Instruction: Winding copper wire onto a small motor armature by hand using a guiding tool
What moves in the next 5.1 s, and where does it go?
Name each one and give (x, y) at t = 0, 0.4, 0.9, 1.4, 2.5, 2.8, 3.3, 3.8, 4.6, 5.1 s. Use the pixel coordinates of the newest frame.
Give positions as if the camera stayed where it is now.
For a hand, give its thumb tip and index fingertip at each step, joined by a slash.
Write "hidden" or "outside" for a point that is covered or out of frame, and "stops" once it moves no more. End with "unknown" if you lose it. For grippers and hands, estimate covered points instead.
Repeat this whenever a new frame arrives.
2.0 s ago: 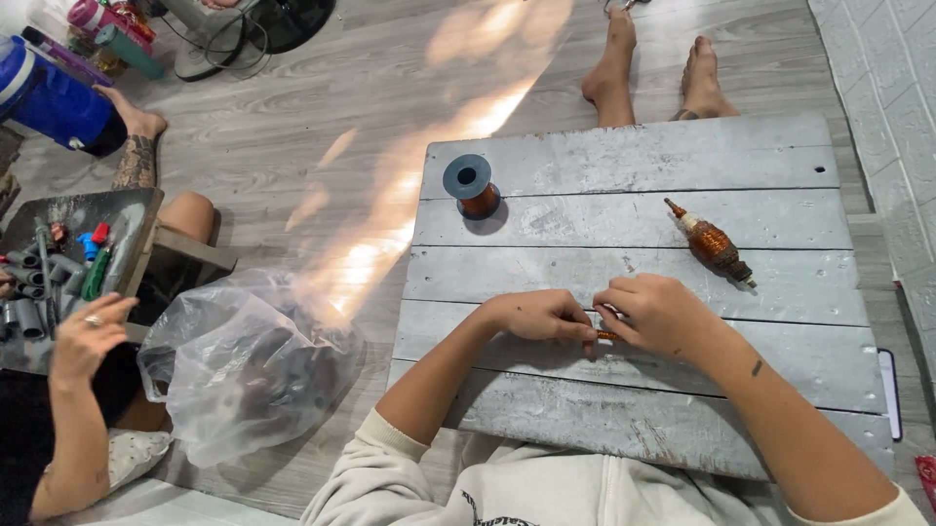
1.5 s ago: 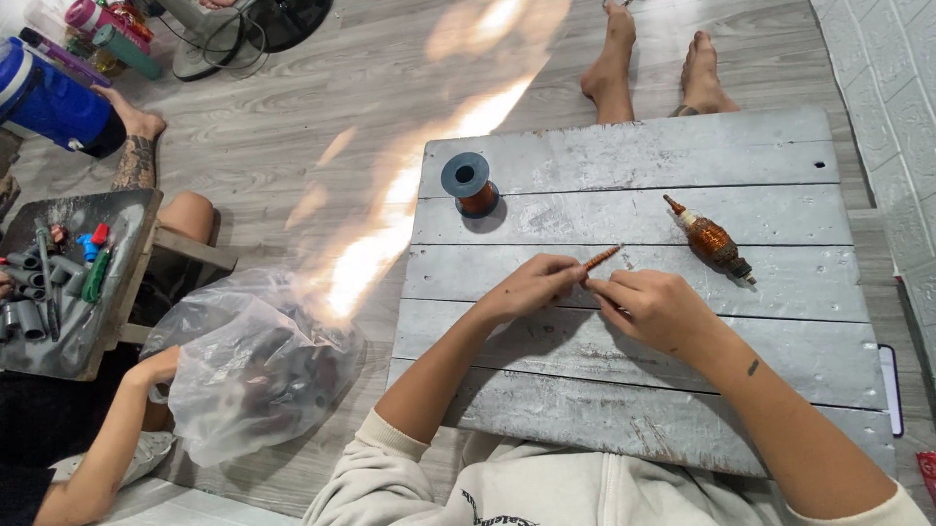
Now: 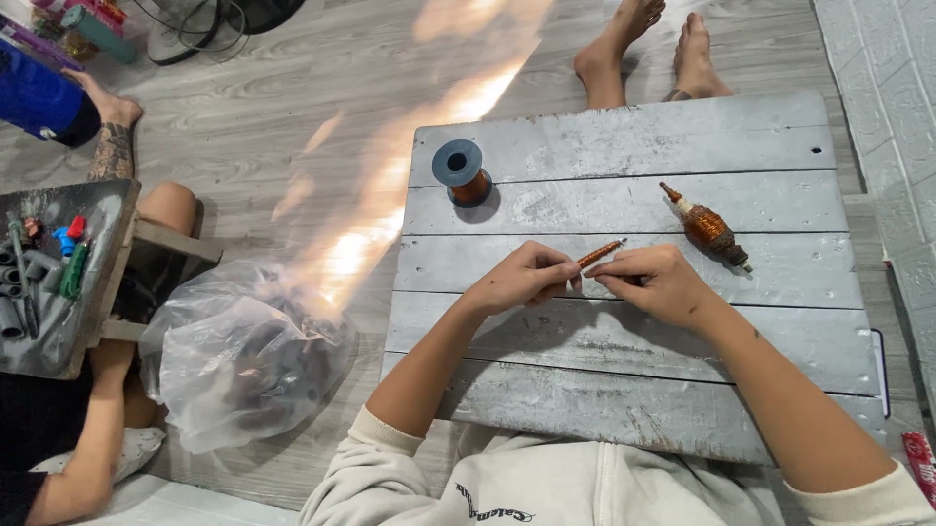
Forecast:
thin rod wrapped in copper wire: (595, 256) (603, 315) (584, 231) (610, 329) (591, 265) (590, 253) (583, 244) (576, 236) (597, 341) (562, 239)
left hand: (574, 267)/(576, 293) (581, 314)/(579, 332) (568, 249)/(571, 270) (584, 329)/(576, 346) (568, 276)/(564, 298) (574, 266)/(564, 292) (570, 298)/(564, 317) (565, 250)/(562, 276) (571, 338)/(572, 352) (547, 253)/(555, 270)
right hand: (600, 281)/(592, 279) (592, 290)/(593, 285) (599, 273)/(593, 267) (599, 289)/(598, 284) (596, 292)/(592, 289) (591, 286)/(587, 283) (587, 298)/(586, 290) (587, 284)/(576, 267) (581, 295)/(585, 296) (585, 288)/(581, 285)

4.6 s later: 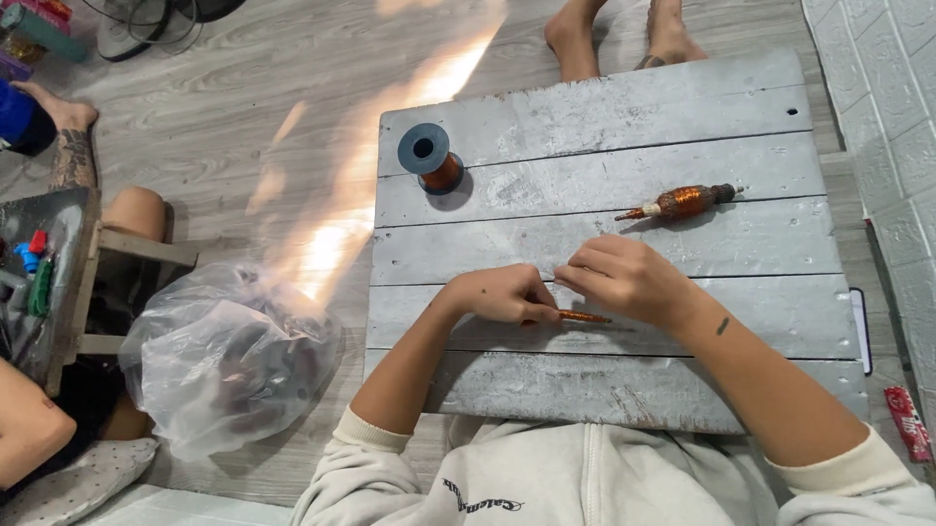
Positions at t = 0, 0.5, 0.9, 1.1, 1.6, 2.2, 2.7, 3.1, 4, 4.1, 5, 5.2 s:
thin rod wrapped in copper wire: (581, 317) (540, 214) (522, 182) (503, 172) (311, 147) (360, 150) (524, 207) (567, 257) (547, 218) (554, 255) (556, 225) (559, 259)
left hand: (554, 316)/(556, 330) (525, 230)/(535, 247) (511, 198)/(514, 228) (497, 191)/(505, 218) (318, 168)/(348, 182) (363, 177)/(394, 196) (511, 218)/(510, 246) (546, 264)/(540, 292) (528, 235)/(530, 260) (535, 265)/(534, 285) (533, 242)/(535, 260) (536, 266)/(539, 282)
right hand: (560, 272)/(564, 273) (564, 264)/(560, 261) (566, 253)/(552, 234) (564, 259)/(549, 236) (595, 234)/(619, 184) (524, 251)/(536, 169) (534, 255)/(540, 165) (563, 269)/(552, 260) (559, 267)/(557, 264) (558, 269)/(558, 266) (562, 263)/(562, 260) (564, 264)/(564, 263)

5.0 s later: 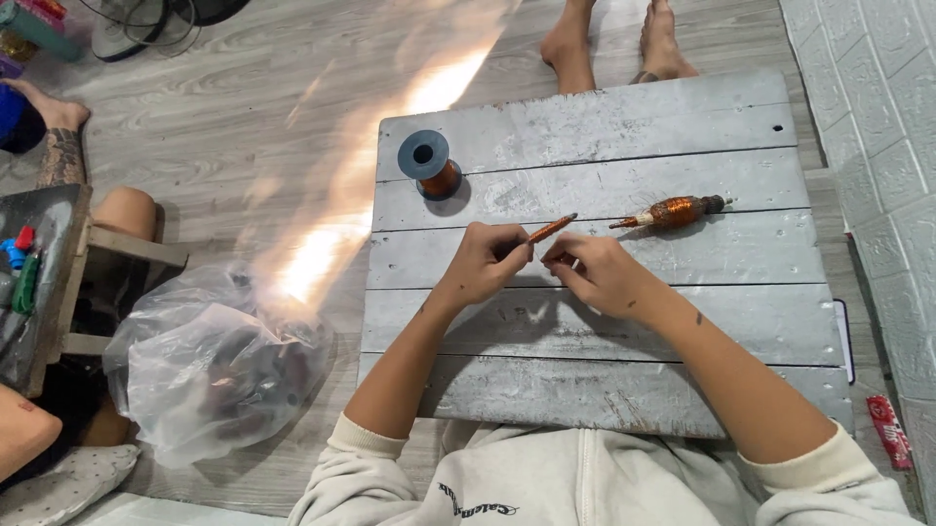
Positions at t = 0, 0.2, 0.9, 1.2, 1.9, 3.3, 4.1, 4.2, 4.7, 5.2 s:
thin rod wrapped in copper wire: (548, 229) (551, 262) (557, 292) (556, 270) (553, 224) (548, 216) (547, 240) (548, 231) (549, 216) (572, 301)
left hand: (526, 245)/(528, 263) (528, 269)/(532, 285) (548, 297)/(537, 312) (541, 275)/(543, 285) (539, 235)/(540, 256) (530, 230)/(527, 263) (534, 248)/(527, 277) (531, 241)/(526, 272) (536, 231)/(529, 265) (546, 304)/(538, 324)
right hand: (553, 267)/(553, 264) (556, 267)/(555, 266) (560, 277)/(556, 276) (559, 278)/(554, 271) (559, 261)/(548, 258) (561, 256)/(549, 253) (565, 252)/(559, 241) (565, 253)/(557, 236) (557, 255)/(543, 249) (558, 274)/(545, 256)

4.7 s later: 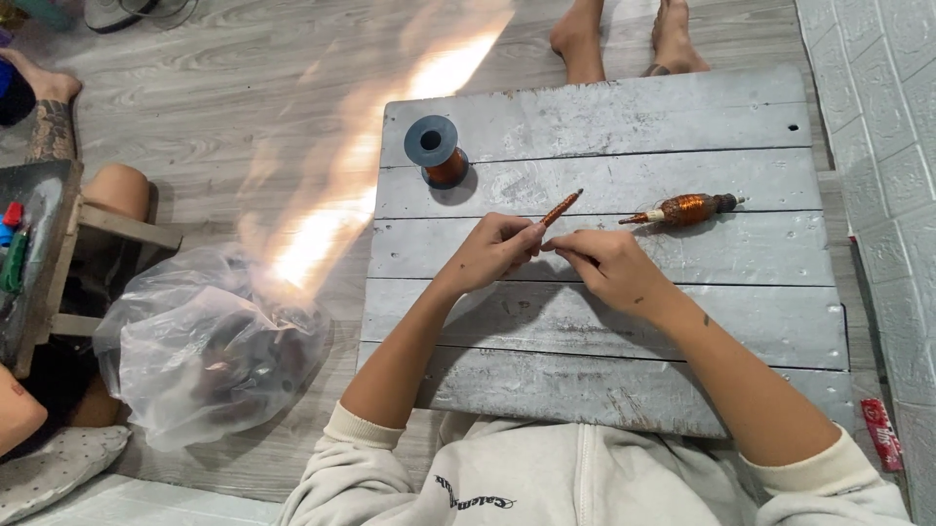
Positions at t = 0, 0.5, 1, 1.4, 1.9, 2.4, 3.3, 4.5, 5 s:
thin rod wrapped in copper wire: (557, 210) (576, 297) (558, 226) (578, 262) (578, 302) (573, 234) (539, 183) (491, 158) (470, 148)
left hand: (543, 225)/(535, 260) (550, 300)/(541, 319) (546, 239)/(541, 266) (552, 268)/(543, 294) (553, 299)/(549, 309) (546, 252)/(545, 268) (522, 202)/(530, 231) (487, 182)/(496, 210) (465, 172)/(478, 202)
right hand: (564, 250)/(549, 244) (564, 269)/(552, 250) (561, 262)/(554, 199) (577, 270)/(583, 167) (569, 278)/(544, 250) (564, 262)/(548, 243) (585, 217)/(584, 171) (588, 226)/(573, 214) (586, 215)/(583, 218)

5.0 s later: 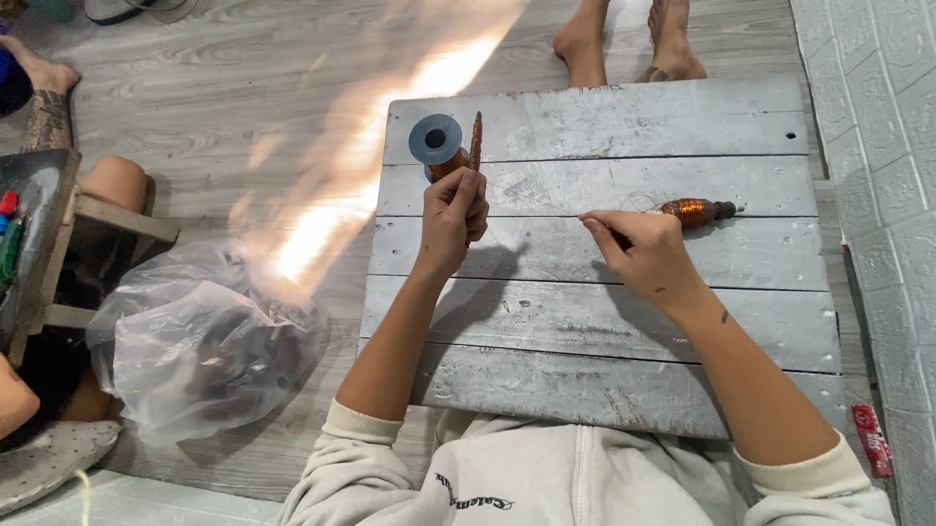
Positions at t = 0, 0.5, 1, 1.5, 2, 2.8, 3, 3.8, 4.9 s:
thin rod wrapped in copper wire: (475, 145) (538, 187) (567, 216) (590, 306) (556, 191) (564, 276) (576, 235) (584, 287) (593, 284)
left hand: (470, 169)/(482, 199) (525, 201)/(529, 231) (549, 226)/(548, 247) (573, 296)/(547, 316) (532, 214)/(541, 223) (550, 274)/(547, 287) (550, 246)/(546, 270) (562, 286)/(552, 306) (561, 289)/(570, 306)
right hand: (589, 215)/(586, 218) (583, 231)/(613, 161) (573, 247)/(568, 242) (583, 252)/(579, 250) (573, 247)/(566, 241) (580, 264)/(570, 267) (582, 264)/(573, 263) (584, 265)/(579, 268) (584, 261)/(583, 266)

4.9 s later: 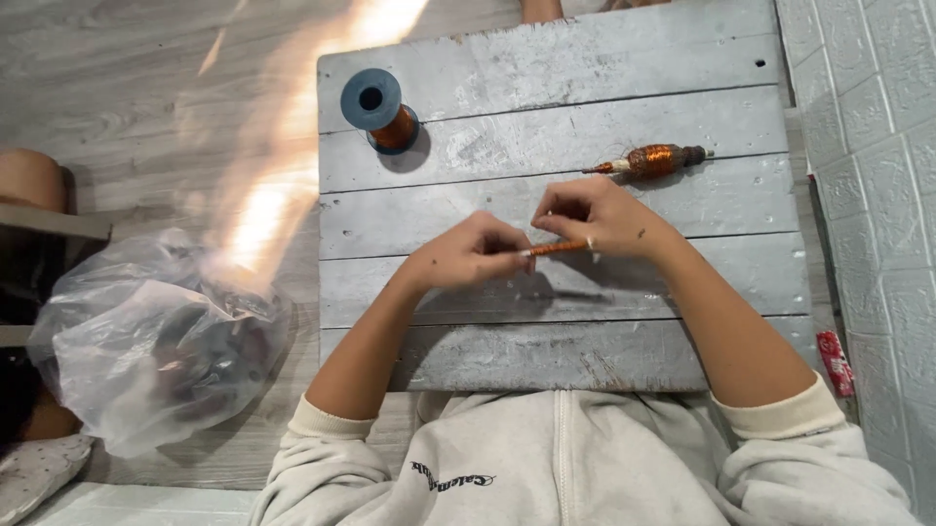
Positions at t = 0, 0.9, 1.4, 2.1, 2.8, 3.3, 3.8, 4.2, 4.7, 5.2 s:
thin rod wrapped in copper wire: (554, 247) (526, 186) (536, 215) (532, 197) (528, 179) (549, 262) (519, 164) (520, 164) (522, 174) (558, 264)
left hand: (522, 256)/(533, 272) (508, 200)/(513, 234) (514, 224)/(506, 257) (521, 251)/(518, 263) (509, 196)/(508, 230) (526, 264)/(523, 286) (503, 190)/(511, 213) (502, 187)/(513, 213) (498, 201)/(515, 217) (528, 270)/(532, 293)
right hand: (544, 222)/(544, 228) (541, 222)/(528, 223) (542, 220)/(529, 220) (549, 241)/(545, 246) (537, 213)/(534, 211) (535, 241)/(536, 239) (533, 217)/(532, 208) (530, 227)/(528, 222) (546, 214)/(543, 206) (540, 239)/(539, 239)

